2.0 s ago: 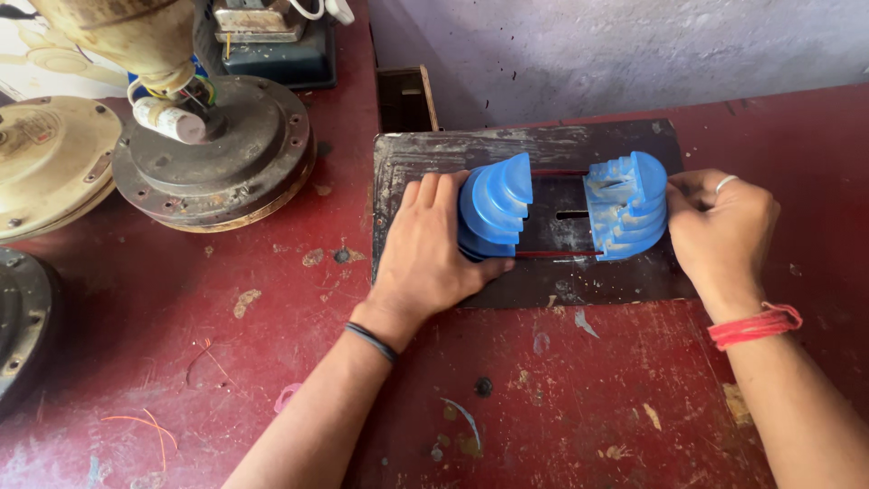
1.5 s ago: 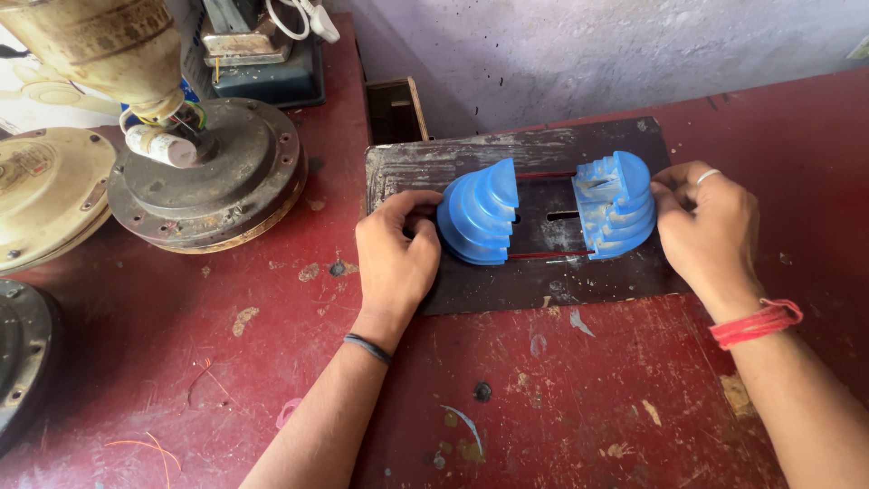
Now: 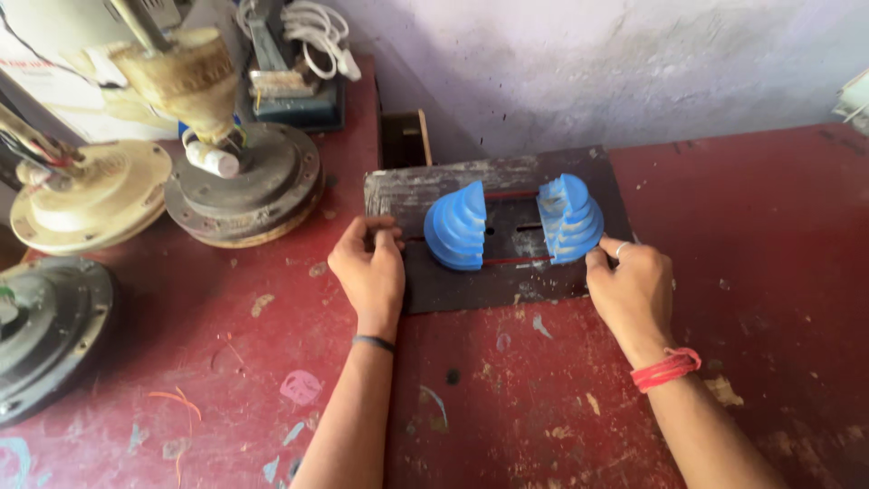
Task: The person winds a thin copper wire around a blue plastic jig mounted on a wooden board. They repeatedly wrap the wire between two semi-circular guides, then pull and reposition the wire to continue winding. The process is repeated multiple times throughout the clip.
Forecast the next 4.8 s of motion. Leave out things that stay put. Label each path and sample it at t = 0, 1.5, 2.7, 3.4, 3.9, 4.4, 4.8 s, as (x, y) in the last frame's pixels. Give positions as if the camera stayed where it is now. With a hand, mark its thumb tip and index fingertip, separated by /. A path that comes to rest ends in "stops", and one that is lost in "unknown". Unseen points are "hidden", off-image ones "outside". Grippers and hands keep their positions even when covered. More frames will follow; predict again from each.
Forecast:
thin copper wire: (520, 259) (521, 262) (509, 258) (478, 291) (520, 236) (514, 226) (518, 259)
left hand: (380, 228)/(391, 220) (436, 268)/(436, 192) (499, 278)/(438, 185) (441, 271)/(448, 187) (421, 263)/(448, 198) (415, 249)/(424, 189) (414, 240)/(424, 187)
right hand: (592, 247)/(597, 232) (551, 279)/(556, 270) (465, 360)/(465, 319) (505, 323)/(489, 312) (638, 235)/(604, 243) (554, 216)/(561, 207) (502, 126)/(534, 109)

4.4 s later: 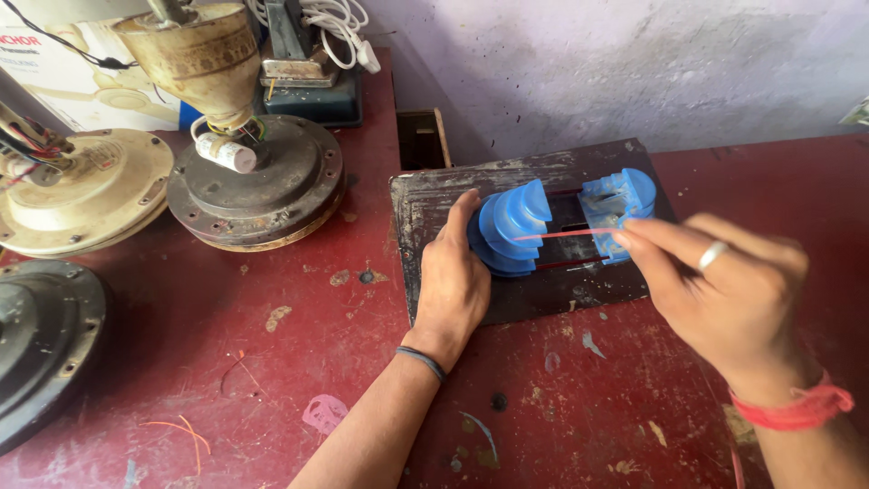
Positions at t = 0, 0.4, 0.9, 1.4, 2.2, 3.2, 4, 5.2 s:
thin copper wire: (577, 234) (567, 267) (573, 261) (576, 267) (568, 279) (563, 280) (561, 282) (571, 277)
left hand: (460, 252)/(474, 192) (459, 243)/(473, 190) (462, 240)/(475, 206) (467, 254)/(475, 199) (505, 283)/(489, 186) (536, 281)/(488, 190) stops
right hand: (622, 225)/(632, 217) (562, 131)/(594, 115) (535, 142)/(604, 125) (607, 175)/(625, 174) (666, 217)/(666, 210) (662, 217)/(661, 214) (661, 209)/(660, 208) (655, 298)/(669, 308)

